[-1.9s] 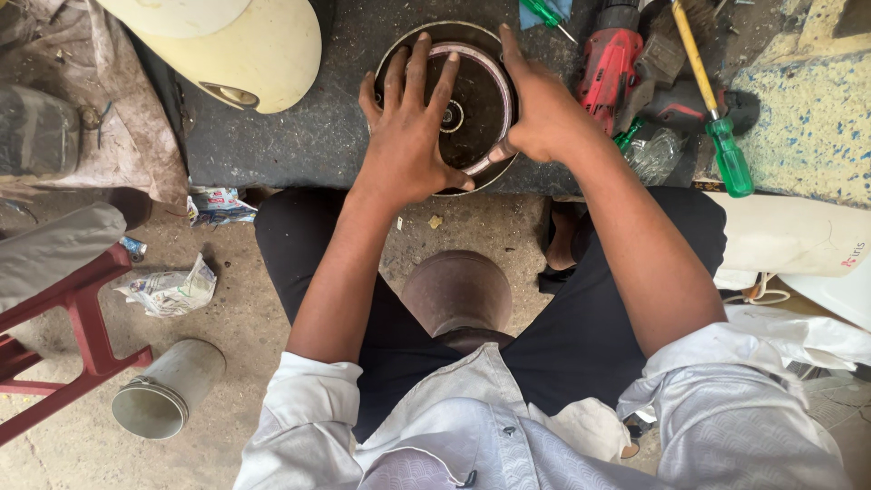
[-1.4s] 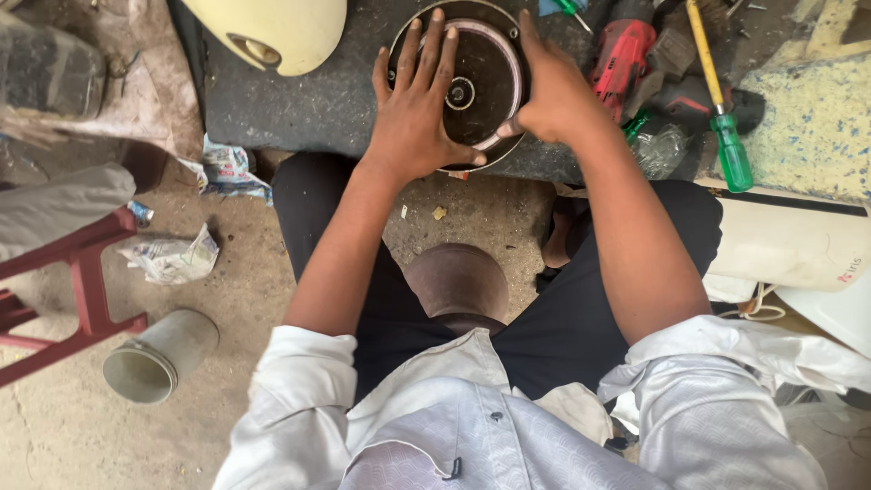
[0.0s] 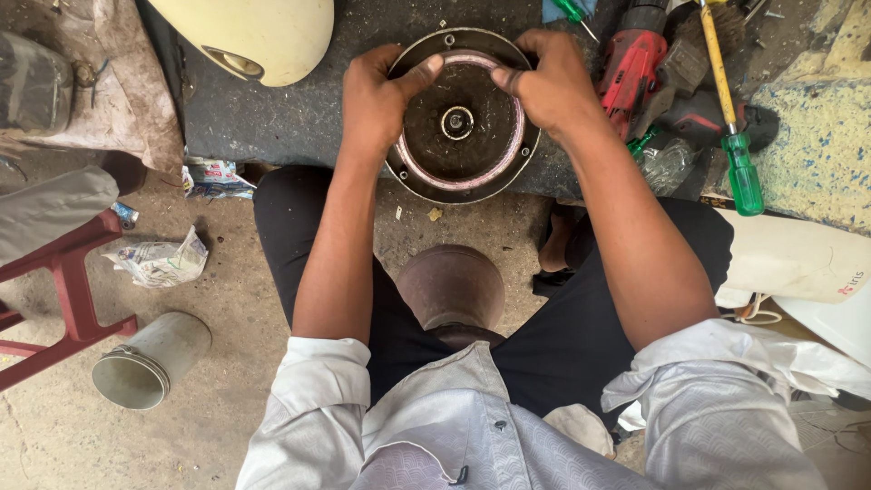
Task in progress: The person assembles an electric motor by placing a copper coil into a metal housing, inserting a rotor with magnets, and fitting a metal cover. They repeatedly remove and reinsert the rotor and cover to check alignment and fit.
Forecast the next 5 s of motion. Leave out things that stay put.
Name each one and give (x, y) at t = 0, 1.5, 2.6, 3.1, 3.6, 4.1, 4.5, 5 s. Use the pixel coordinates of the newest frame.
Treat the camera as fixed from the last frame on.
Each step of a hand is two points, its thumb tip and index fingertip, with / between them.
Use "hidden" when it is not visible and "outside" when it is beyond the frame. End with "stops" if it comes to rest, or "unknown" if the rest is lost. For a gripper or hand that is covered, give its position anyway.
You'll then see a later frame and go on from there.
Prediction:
round dark metal motor housing: (460, 116) (453, 136) (454, 163) (459, 161) (456, 94) stops
left hand: (438, 62)/(426, 76) (449, 68)/(404, 92) (439, 58)/(430, 92) (474, 117)/(449, 81) (409, 50)/(387, 55) (410, 42)/(387, 36) stops
right hand: (494, 72)/(505, 57) (480, 52)/(498, 63) (454, 66)/(478, 97) (492, 41)/(516, 47) (515, 30)/(530, 35) outside (553, 2)/(556, 10) (545, 4)/(547, 13)

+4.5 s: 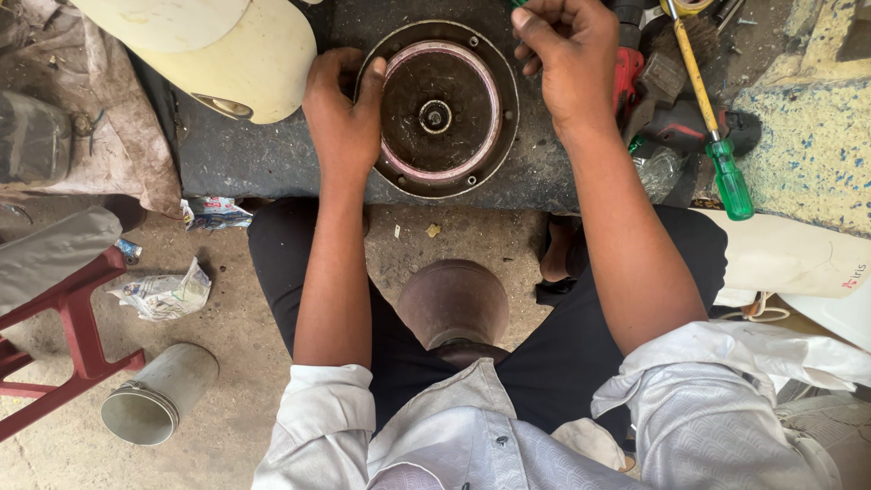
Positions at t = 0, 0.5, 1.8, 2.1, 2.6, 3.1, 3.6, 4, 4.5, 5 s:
right hand: (520, 15)/(524, 23) (513, 18)/(516, 26) (471, 119)/(449, 135) (450, 140)/(431, 91) (447, 141)/(433, 94) (445, 145)/(431, 100) (442, 145)/(444, 103) (434, 129)/(437, 39) outside outside

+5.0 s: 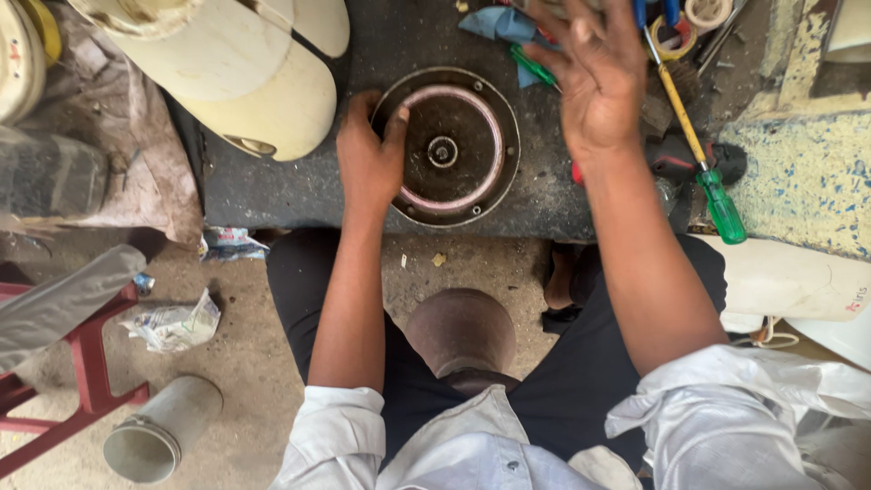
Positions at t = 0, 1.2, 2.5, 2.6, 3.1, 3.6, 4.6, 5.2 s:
round dark metal motor housing: (444, 146) (446, 145) (445, 148) (441, 151) (448, 156) (451, 155) (449, 156) (451, 163)
copper-wound motor core with shaft: hidden (509, 9) (521, 144) (506, 150) (454, 158) (454, 157) (482, 124) (573, 77)
left hand: (402, 109)/(379, 96) (405, 103)/(385, 95) (395, 105)/(383, 101) (388, 109)/(378, 106) (389, 104)/(389, 141) (391, 105)/(391, 136) (392, 106)/(390, 129) (408, 157)/(397, 137)
right hand: (590, 28)/outside outside (517, 128)/(527, 125) (489, 137)/(504, 131) (435, 151)/(457, 143) (431, 154)/(454, 146) (515, 98)/(510, 100) (625, 47)/(599, 38)

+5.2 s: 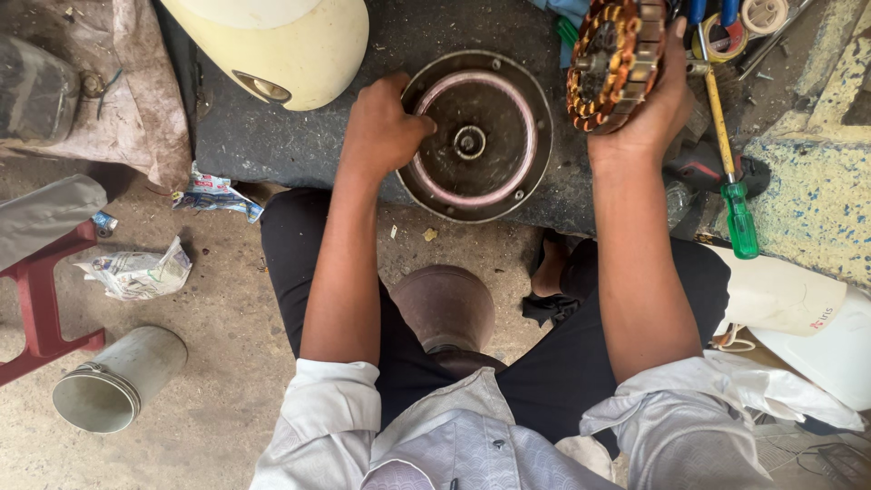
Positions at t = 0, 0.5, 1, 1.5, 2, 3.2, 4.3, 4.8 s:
round dark metal motor housing: (471, 136) (467, 164) (455, 164) (413, 180) (408, 182) (407, 173) (415, 175) (415, 175)
copper-wound motor core with shaft: (616, 63) (573, 69) (567, 66) (544, 88) (535, 91) (539, 88) (525, 103) (516, 141)
left hand: (426, 124)/(417, 100) (454, 101)/(410, 135) (414, 147)/(419, 93) (395, 145)/(392, 108) (393, 142)/(391, 111) (408, 126)/(390, 102) (476, 128)/(478, 45) (481, 135)/(488, 93)
right hand: (679, 39)/(652, 24) (645, 37)/(604, 58) (606, 36)/(586, 42) (536, 64)/(550, 64) (548, 91)/(548, 54) (547, 91)/(549, 70) (613, 48)/(573, 63) (590, 50)/(546, 76)

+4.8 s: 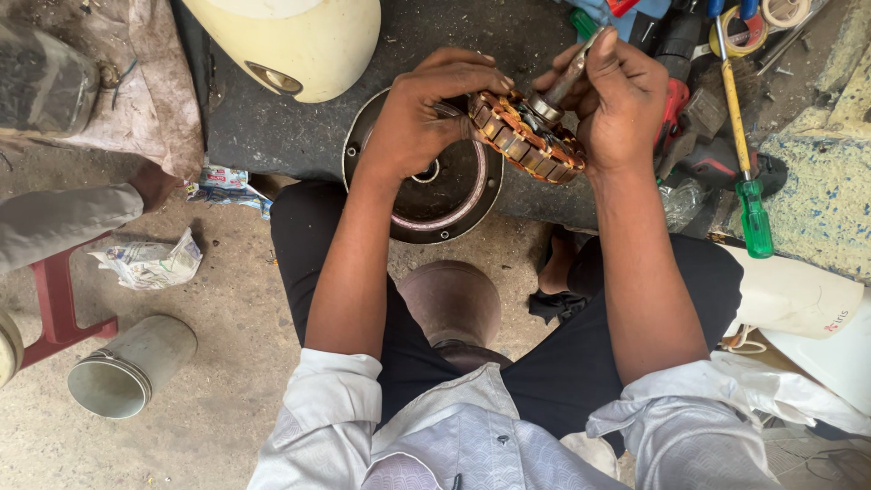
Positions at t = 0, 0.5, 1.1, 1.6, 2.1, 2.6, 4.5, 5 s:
copper-wound motor core with shaft: (531, 133) (532, 138) (541, 105) (557, 86) (547, 87) (547, 90) stops
small ball bearing: hidden hidden (288, 116) (288, 116) (286, 116) (430, 166) hidden (438, 164)
left hand: (495, 127)/(504, 83) (496, 139)/(504, 91) (479, 122)/(498, 62) (433, 124)/(433, 105) (301, 127)/(272, 107) (428, 183)/(422, 151) (430, 183)/(426, 147) (430, 138)/(406, 137)
right hand: (613, 39)/(564, 67) (609, 39)/(561, 70) (606, 55)/(574, 67) (582, 65)/(571, 66) (560, 83)/(572, 77) stops

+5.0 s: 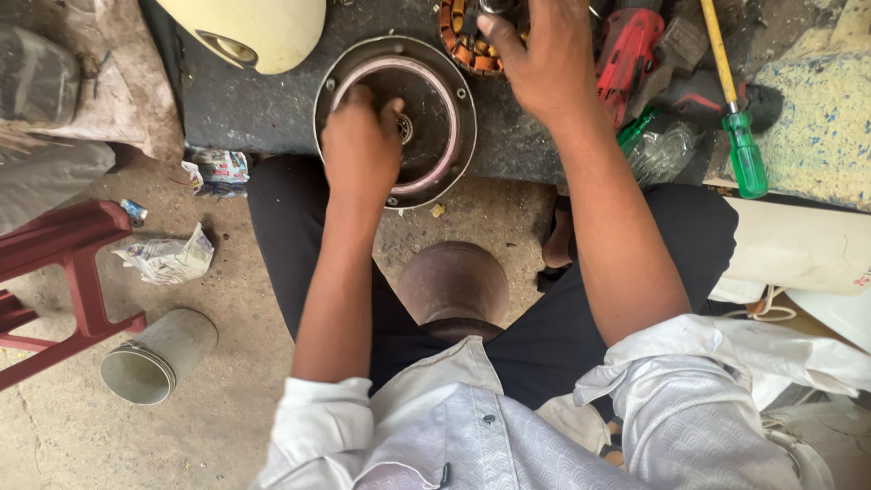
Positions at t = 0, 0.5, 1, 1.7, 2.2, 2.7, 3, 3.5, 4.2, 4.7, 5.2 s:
round dark metal motor housing: (397, 121) (401, 118) (449, 109) (450, 105) (448, 103) (447, 103) (451, 101) (444, 100) (450, 97) (442, 95) (439, 95)
copper-wound motor core with shaft: (499, 36) (503, 34) (445, 107) (442, 101) (443, 100) (440, 100) (444, 100) (434, 96) (442, 93) stops
left hand: (391, 101)/(367, 103) (339, 93)/(328, 92) (385, 86)/(374, 81) (375, 81)/(374, 78) (376, 84)/(377, 81) (376, 82)/(377, 80) (379, 84)/(376, 77) (374, 78)/(370, 61) (372, 69)/(371, 59) (363, 64)/(360, 62) (350, 57)/(356, 60)

